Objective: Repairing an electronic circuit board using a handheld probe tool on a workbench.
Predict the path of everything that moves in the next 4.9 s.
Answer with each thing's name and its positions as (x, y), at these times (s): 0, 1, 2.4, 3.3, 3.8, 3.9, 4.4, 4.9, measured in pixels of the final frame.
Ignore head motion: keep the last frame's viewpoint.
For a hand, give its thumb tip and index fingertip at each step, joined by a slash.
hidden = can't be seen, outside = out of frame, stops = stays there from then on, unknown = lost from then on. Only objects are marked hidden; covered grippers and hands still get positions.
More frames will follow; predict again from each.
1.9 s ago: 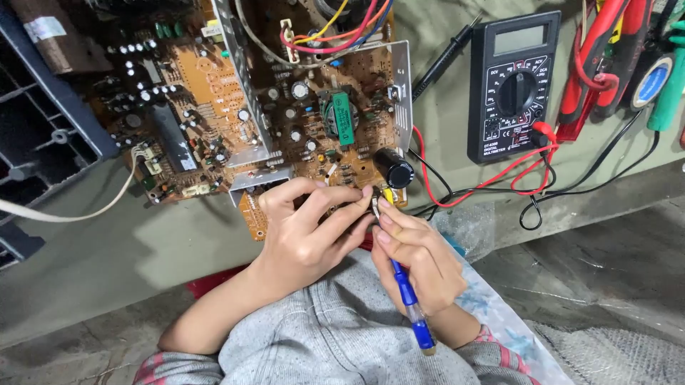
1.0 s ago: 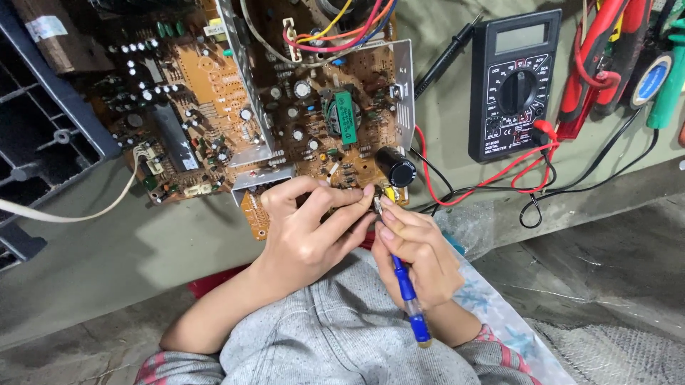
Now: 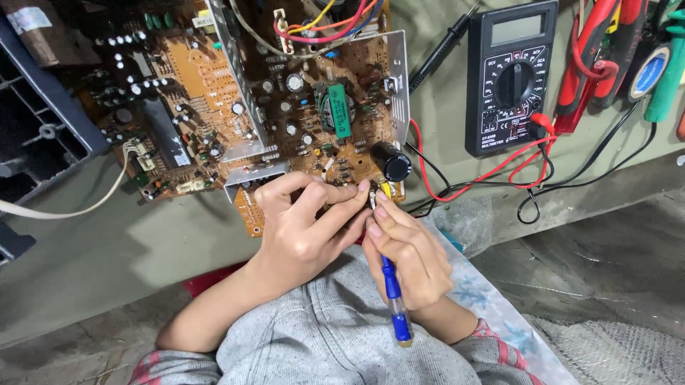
blue tester screwdriver: (392, 282) (408, 283) (393, 295) (459, 303) (440, 324) (446, 322) (475, 269) (439, 272)
left hand: (371, 202)/(365, 189) (374, 203)/(372, 193) (362, 216)/(367, 213) (395, 220)/(393, 227) (345, 271)/(335, 242) (337, 298)/(337, 269) (358, 296)/(365, 296) (372, 237)/(365, 221)
right hand: (366, 225)/(373, 232) (373, 225)/(381, 237) (372, 232)/(367, 244) (416, 256)/(426, 263) (395, 278)/(405, 283) (408, 276)/(427, 273) (481, 242)/(416, 253) (381, 228)/(403, 234)

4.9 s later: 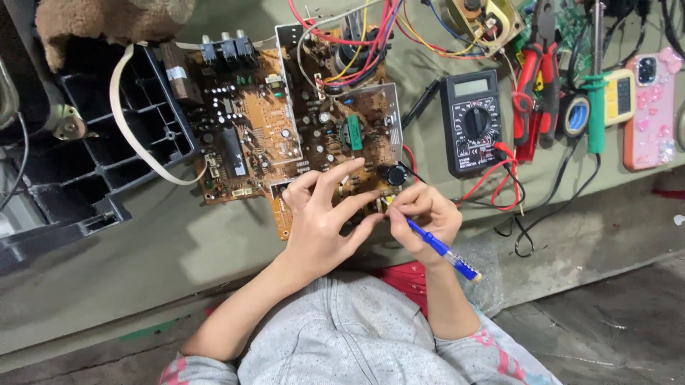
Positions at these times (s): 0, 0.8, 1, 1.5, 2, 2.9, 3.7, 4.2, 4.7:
blue tester screwdriver: (433, 243) (433, 228) (434, 229) (433, 228) (433, 229) (420, 254) (412, 256) stops
right hand: (387, 209)/(404, 216) (383, 199)/(402, 212) (384, 201)/(403, 213) (384, 197)/(401, 209) (385, 198)/(400, 210) (386, 211)/(399, 228) (386, 210)/(392, 226) stops

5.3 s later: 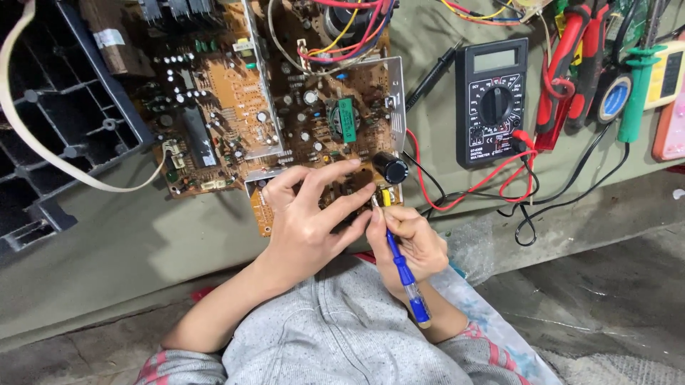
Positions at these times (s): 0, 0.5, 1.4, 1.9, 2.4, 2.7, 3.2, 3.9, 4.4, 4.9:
blue tester screwdriver: (404, 268) (402, 270) (400, 276) (432, 269) (451, 272) (428, 261) (423, 246) (425, 242) (418, 245) (443, 282)
left hand: (369, 205)/(373, 189) (369, 204)/(372, 191) (368, 210)/(373, 196) (371, 216)/(372, 196) (350, 209)/(351, 203) (343, 204)/(346, 205) (340, 202)/(340, 201) (340, 202)/(340, 198) (341, 205)/(341, 200) (372, 219)/(372, 208)
right hand: (376, 210)/(383, 227) (375, 211)/(385, 229) (377, 213)/(385, 234) (404, 214)/(409, 220) (407, 228)/(389, 188) (377, 215)/(361, 186) (373, 205)/(361, 190) (374, 204)/(361, 191) (374, 204)/(362, 195) (429, 220)/(421, 200)

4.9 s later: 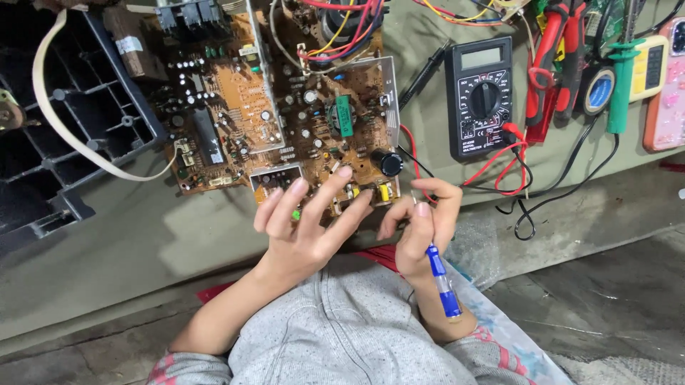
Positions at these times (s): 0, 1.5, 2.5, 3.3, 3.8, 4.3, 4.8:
blue tester screwdriver: (437, 263) (444, 242) (441, 233) (456, 226) (415, 250) (390, 258) (395, 265)
left hand: (367, 204)/(367, 194) (370, 195)/(384, 183) (387, 191)/(385, 196) (381, 194)/(384, 184) (366, 195)/(366, 185) (359, 194)/(360, 190) (356, 198)/(357, 190)
right hand: (422, 204)/(415, 188) (407, 206)/(406, 198) (402, 199)/(411, 188) (410, 209)/(418, 212) (378, 205)/(381, 212) (367, 200)/(368, 215) (364, 208)/(367, 222)

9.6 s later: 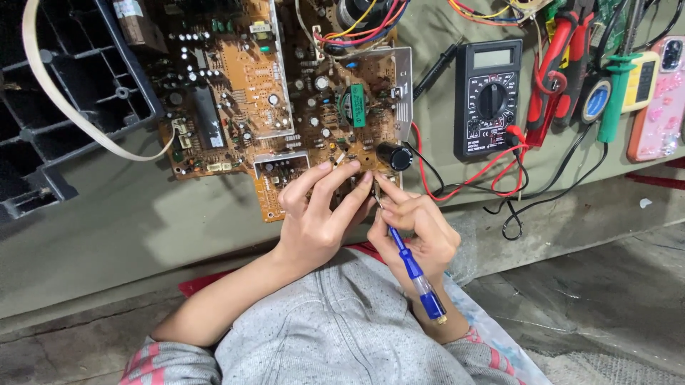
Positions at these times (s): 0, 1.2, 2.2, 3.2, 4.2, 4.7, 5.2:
blue tester screwdriver: (412, 265) (409, 255) (428, 267) (438, 241) (472, 206) (470, 203) (471, 201)
left hand: (368, 189)/(369, 179) (368, 189)/(370, 178) (369, 256)/(370, 236) (377, 192)/(366, 177) (382, 188)/(376, 175) (381, 185)/(373, 177) (377, 186)/(378, 169)
right hand: (380, 207)/(381, 218) (380, 196)/(381, 207) (395, 213)/(403, 223) (393, 202)/(409, 208) (435, 179)/(429, 190) (439, 170)/(431, 186) (422, 179)/(434, 174)

